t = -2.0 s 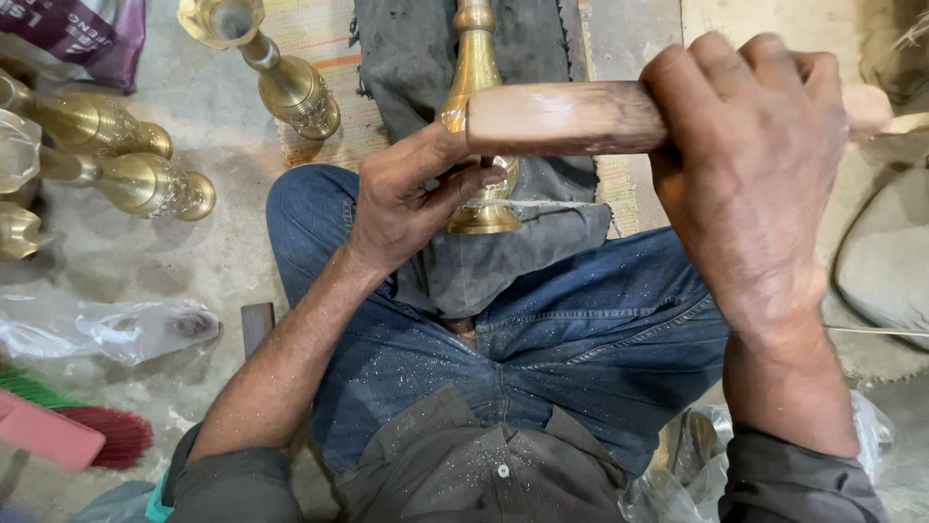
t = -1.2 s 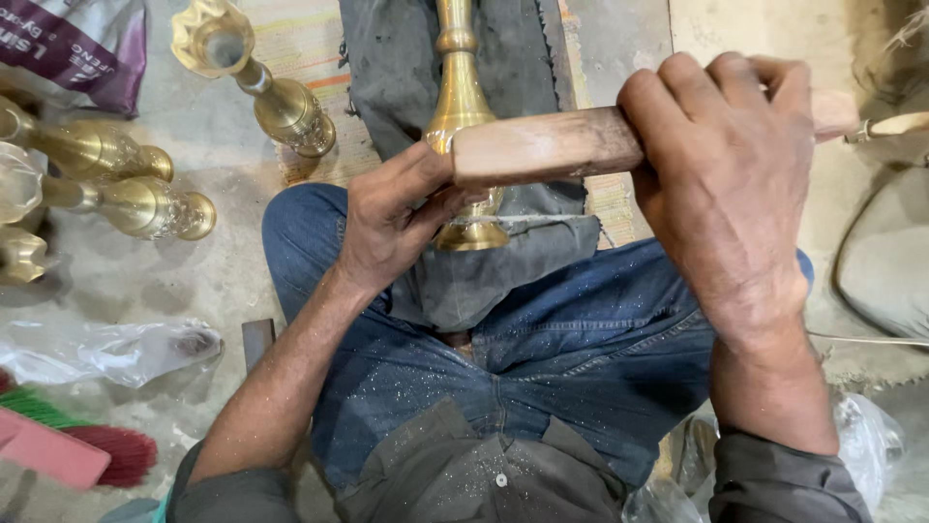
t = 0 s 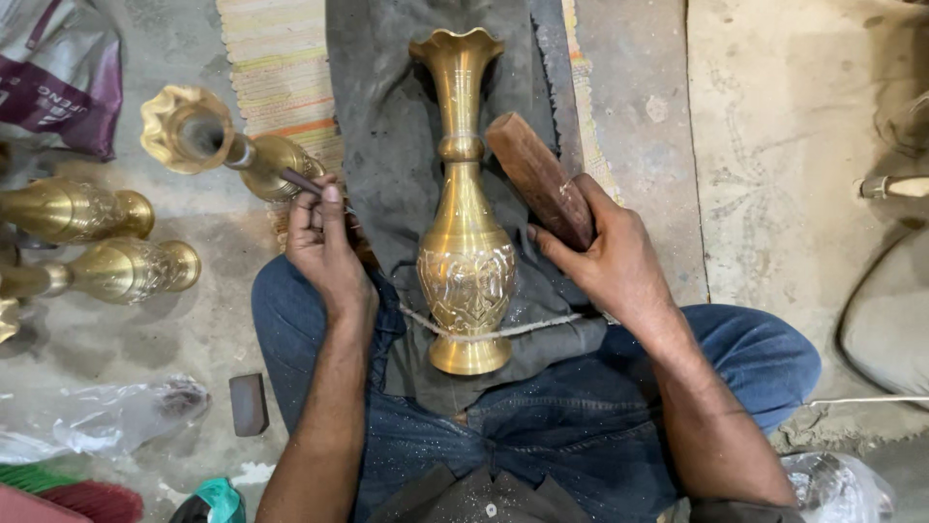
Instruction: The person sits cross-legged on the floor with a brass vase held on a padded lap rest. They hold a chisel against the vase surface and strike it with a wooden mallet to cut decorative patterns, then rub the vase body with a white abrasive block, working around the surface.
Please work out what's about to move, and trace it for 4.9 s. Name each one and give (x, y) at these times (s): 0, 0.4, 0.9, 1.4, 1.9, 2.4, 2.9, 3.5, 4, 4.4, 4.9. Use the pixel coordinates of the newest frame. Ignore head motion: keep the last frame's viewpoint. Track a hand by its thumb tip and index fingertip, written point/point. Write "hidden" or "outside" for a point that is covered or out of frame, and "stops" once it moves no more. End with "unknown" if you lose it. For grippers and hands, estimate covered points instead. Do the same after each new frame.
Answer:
wooden mallet stick: (544, 185) (575, 200) (530, 237) (562, 244) (627, 279) (673, 292) (704, 313) (669, 315) (740, 305) (652, 308) (720, 306)
thin metal chisel: (314, 189) (322, 262) (414, 184) (441, 270) (561, 347) (582, 375) (586, 367) (576, 386) (585, 372) (572, 375) (569, 360)
engraved brass vase: (463, 208) (463, 208) (471, 225) (473, 216) stops
left hand: (327, 187)/(331, 176) (332, 230)/(323, 212) (431, 213)/(425, 178) (466, 288)/(457, 264) (556, 391)/(565, 346) (570, 410)/(579, 363) (574, 402)/(582, 356) (565, 416)/(577, 370) (568, 402)/(580, 360) (566, 405)/(576, 358) (556, 396)/(558, 353)
right hand: (537, 235)/(559, 195) (546, 265)/(558, 225) (520, 333)/(539, 259) (561, 327)/(584, 285) (638, 345)/(669, 307) (675, 347)/(720, 331) (683, 358)/(735, 347) (679, 362)/(711, 366) (692, 356)/(737, 365) (682, 356)/(714, 353) (674, 366)/(713, 347)

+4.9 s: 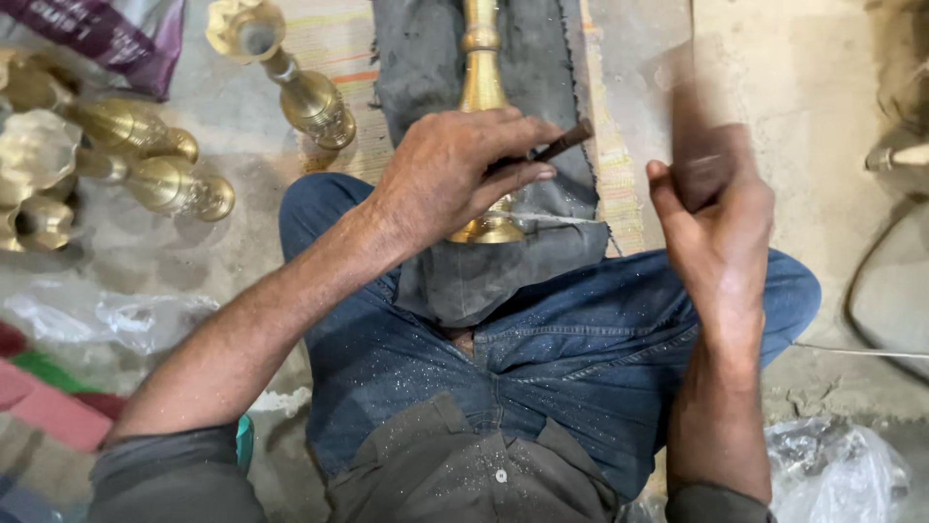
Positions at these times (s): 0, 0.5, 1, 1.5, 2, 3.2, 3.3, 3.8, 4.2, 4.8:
wooden mallet stick: (697, 134) (592, 399) (552, 387) stops
thin metal chisel: (559, 145) (191, 273) (216, 300) (204, 260) hidden hidden hidden hidden hidden hidden
grey abrasive stone block: (272, 342) (272, 342) (254, 319) (248, 271) (456, 40) (440, 60) (442, 56) (438, 59) (442, 51) (422, 59)
engraved brass vase: (485, 97) (485, 97) (485, 97) (485, 97) (505, 90) (497, 90) (501, 89) (495, 100) (495, 101) (486, 108)
left hand: (548, 182)/(550, 141) (213, 243)/(199, 251) (262, 287)/(213, 287) (266, 251)/(210, 256) (468, 27)/outside (452, 31)/outside (461, 23)/outside (451, 51)/(453, 8) (462, 40)/(457, 1) (468, 43)/(467, 18)
right hand: (654, 174)/(687, 149) (604, 417)/(598, 387) (543, 216)/(551, 163) (459, 57)/outside outside outside outside (463, 4)/outside outside outside

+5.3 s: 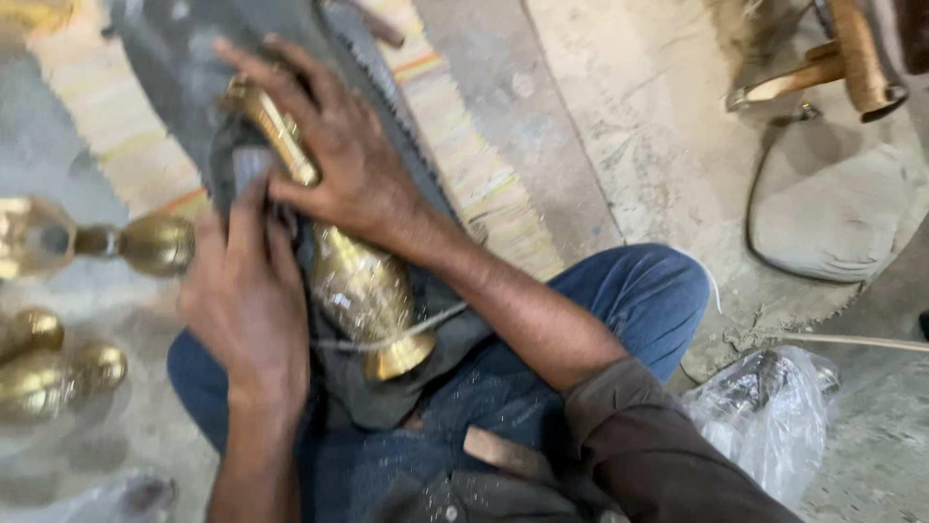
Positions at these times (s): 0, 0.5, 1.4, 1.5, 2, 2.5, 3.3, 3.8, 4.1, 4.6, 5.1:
left hand: (280, 228)/(264, 198) (269, 253)/(247, 214) (261, 237)/(239, 202) (268, 230)/(240, 196) (264, 240)/(239, 203) (270, 230)/(244, 194) (266, 230)/(242, 198) (277, 232)/(251, 196) (275, 227)/(247, 195) (274, 238)/(248, 202) (279, 228)/(254, 198)
right hand: (263, 186)/(241, 58) (266, 177)/(228, 68) (261, 175)/(217, 54) (259, 169)/(213, 50) (266, 177)/(224, 56) (261, 171)/(230, 62) (268, 170)/(226, 51) (264, 170)/(233, 61) (263, 170)/(232, 58) (268, 170)/(231, 54) (266, 172)/(236, 61)

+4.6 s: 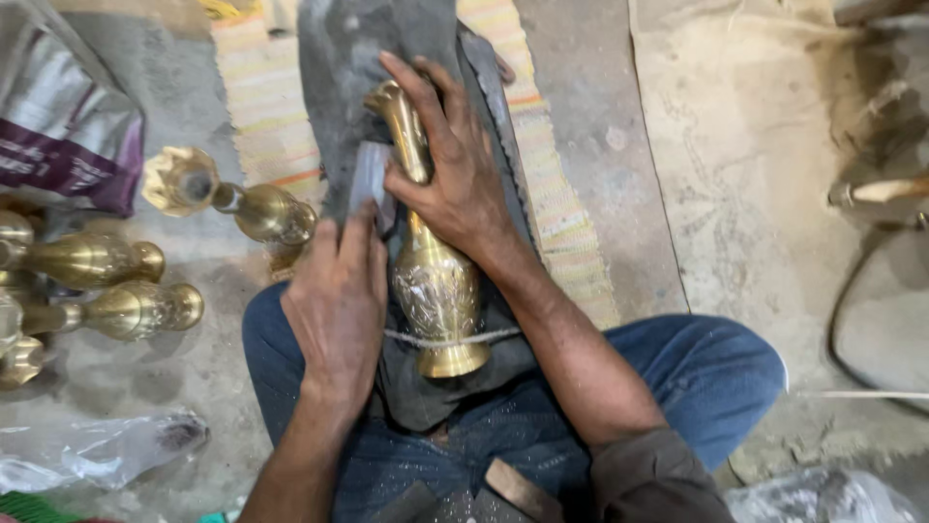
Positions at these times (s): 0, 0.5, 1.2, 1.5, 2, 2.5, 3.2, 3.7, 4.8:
grey abrasive stone block: (373, 183) (371, 170) (372, 169) (367, 166) (367, 181) (361, 167) (364, 167) (366, 182) (366, 181)

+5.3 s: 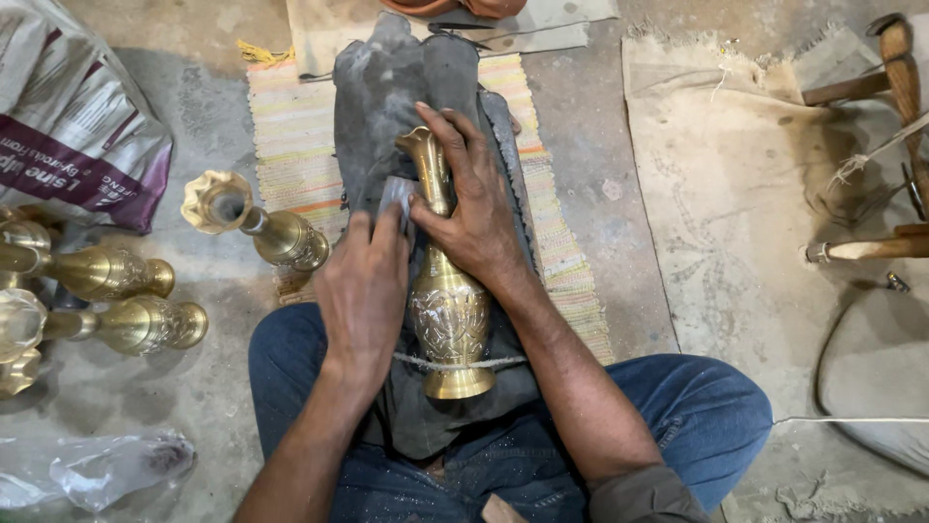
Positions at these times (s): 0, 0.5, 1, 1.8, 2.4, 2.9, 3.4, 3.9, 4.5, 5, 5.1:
grey abrasive stone block: (396, 203) (397, 207) (396, 214) (395, 215) (397, 232) (402, 207) (399, 212) (398, 213) (395, 208) (397, 221) (396, 217)
left hand: (401, 246)/(390, 214) (402, 249)/(391, 220) (394, 255)/(388, 225) (393, 254)/(385, 228) (396, 272)/(386, 253) (404, 239)/(390, 213) (397, 246)/(386, 213) (394, 247)/(386, 217) (398, 251)/(385, 221) (398, 253)/(387, 222) (398, 243)/(387, 217)
right hand: (410, 200)/(424, 108) (413, 199)/(426, 109) (411, 203)/(428, 110) (409, 204)/(423, 112) (416, 237)/(435, 144) (422, 224)/(435, 121) (432, 227)/(448, 120) (511, 246)/(502, 114) (436, 221)/(404, 196) (419, 237)/(380, 174) (423, 239)/(380, 172)

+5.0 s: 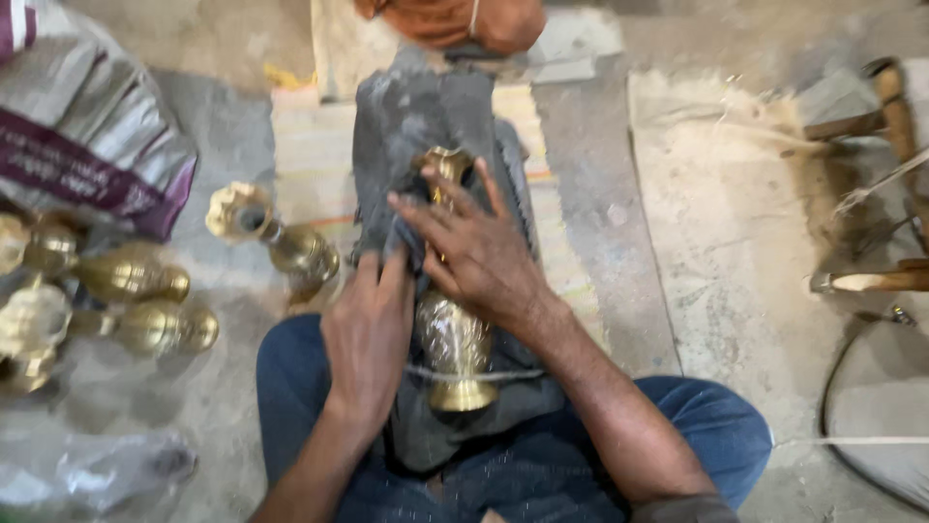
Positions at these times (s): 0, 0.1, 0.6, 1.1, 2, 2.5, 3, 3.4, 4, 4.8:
grey abrasive stone block: (408, 237) (407, 233) (405, 236) (410, 226) (413, 220) (408, 228) (409, 233) (408, 232) (415, 220) (415, 218)
left hand: (408, 266)/(399, 237) (409, 257)/(400, 232) (404, 271)/(395, 242) (406, 262)/(393, 235) (413, 244)/(398, 230) (407, 260)/(396, 246) (404, 276)/(395, 251) (404, 274)/(397, 248) (413, 248)/(398, 234) (422, 244)/(402, 229)
right hand: (429, 252)/(395, 192) (432, 254)/(396, 190) (442, 250)/(410, 177) (436, 234)/(416, 161) (429, 236)/(468, 142) stops

